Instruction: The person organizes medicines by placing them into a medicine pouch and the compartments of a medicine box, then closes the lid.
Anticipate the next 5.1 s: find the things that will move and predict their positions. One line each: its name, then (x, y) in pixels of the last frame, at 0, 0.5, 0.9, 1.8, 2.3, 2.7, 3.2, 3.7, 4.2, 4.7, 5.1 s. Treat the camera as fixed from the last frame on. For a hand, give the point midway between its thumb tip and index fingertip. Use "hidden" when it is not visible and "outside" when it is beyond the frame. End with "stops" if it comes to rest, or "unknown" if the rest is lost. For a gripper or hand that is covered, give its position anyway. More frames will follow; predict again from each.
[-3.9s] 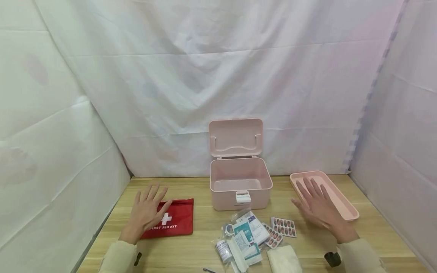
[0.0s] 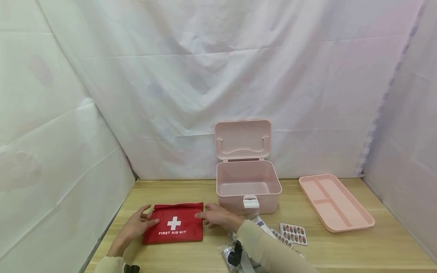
red first aid pouch: (174, 223) (177, 224) (181, 224) (189, 222) (190, 223) (189, 223) (188, 221) (190, 221) (192, 218) (194, 218) (196, 217)
left hand: (153, 214) (155, 210) (159, 210) (171, 211) (173, 216) (173, 217) (176, 220) (179, 220) (182, 219) (183, 217) (184, 215)
right hand: (200, 213) (198, 213) (201, 214) (211, 215) (212, 212) (200, 219) (187, 230) (188, 242) (192, 243) (207, 227) (227, 230)

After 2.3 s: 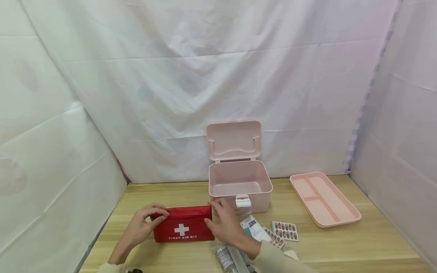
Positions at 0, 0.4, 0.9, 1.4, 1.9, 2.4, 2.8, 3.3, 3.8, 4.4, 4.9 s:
red first aid pouch: (183, 224) (182, 224) (182, 222) (184, 222) (186, 220) (187, 219) (189, 218) stops
teal and white flat packet: (245, 232) (245, 232) (245, 232) (245, 232) (245, 232) (245, 232) (245, 232) (245, 232) (245, 232) (252, 246) (253, 245)
left hand: (166, 218) (167, 219) (169, 222) (173, 222) (175, 221) (176, 219) stops
right hand: (205, 212) (193, 220) (181, 231) (182, 243) (186, 244) (200, 227) (221, 229) (240, 228) (249, 228) (249, 239) (249, 236)

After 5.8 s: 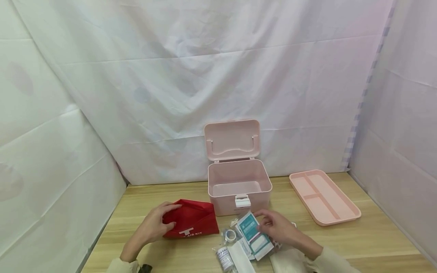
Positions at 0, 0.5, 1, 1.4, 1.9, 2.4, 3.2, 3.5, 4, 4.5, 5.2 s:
teal and white flat packet: (255, 236) (259, 234) (242, 229) (222, 218) (203, 209) (192, 201) (185, 213) (183, 217) (185, 221) (185, 221) (191, 225)
right hand: (255, 224) (260, 222) (241, 219) (223, 210) (203, 200) (193, 194) (187, 213) (185, 221) (188, 225) (189, 226) (190, 218)

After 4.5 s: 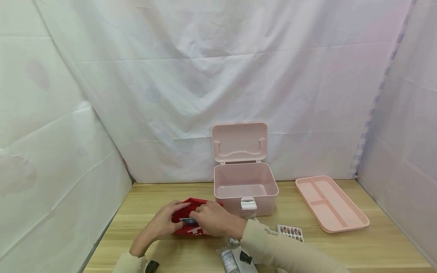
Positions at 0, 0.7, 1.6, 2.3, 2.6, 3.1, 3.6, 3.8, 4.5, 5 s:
right hand: (194, 226) (196, 219) (222, 241) (243, 250) (244, 254) (244, 257) (244, 252) (246, 253) (248, 252) (250, 243)

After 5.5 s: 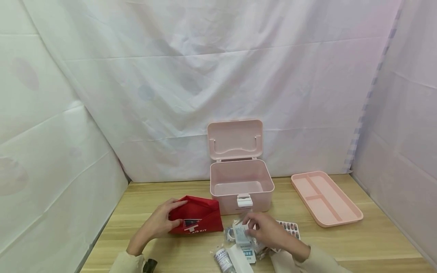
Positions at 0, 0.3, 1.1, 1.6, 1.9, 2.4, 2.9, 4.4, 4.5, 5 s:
small pale printed sachet: (242, 234) (234, 229) (206, 209) (201, 211) (198, 211) (195, 216) (194, 223) hidden hidden hidden
right hand: (244, 232) (236, 226) (209, 207) (202, 210) (198, 210) (195, 215) (196, 216) (241, 244) (244, 245) (248, 254)

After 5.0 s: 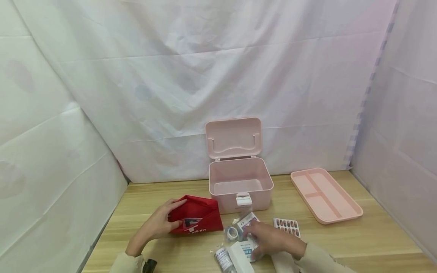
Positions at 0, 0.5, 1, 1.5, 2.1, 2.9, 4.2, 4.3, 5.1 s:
small white sachet with blue label: (247, 251) (247, 250) (246, 243) (246, 235) (238, 220) (211, 208) (193, 211) (193, 211) (193, 216)
right hand: (248, 253) (247, 253) (249, 244) (249, 235) (242, 223) (215, 210) (196, 212) (196, 212) (195, 216)

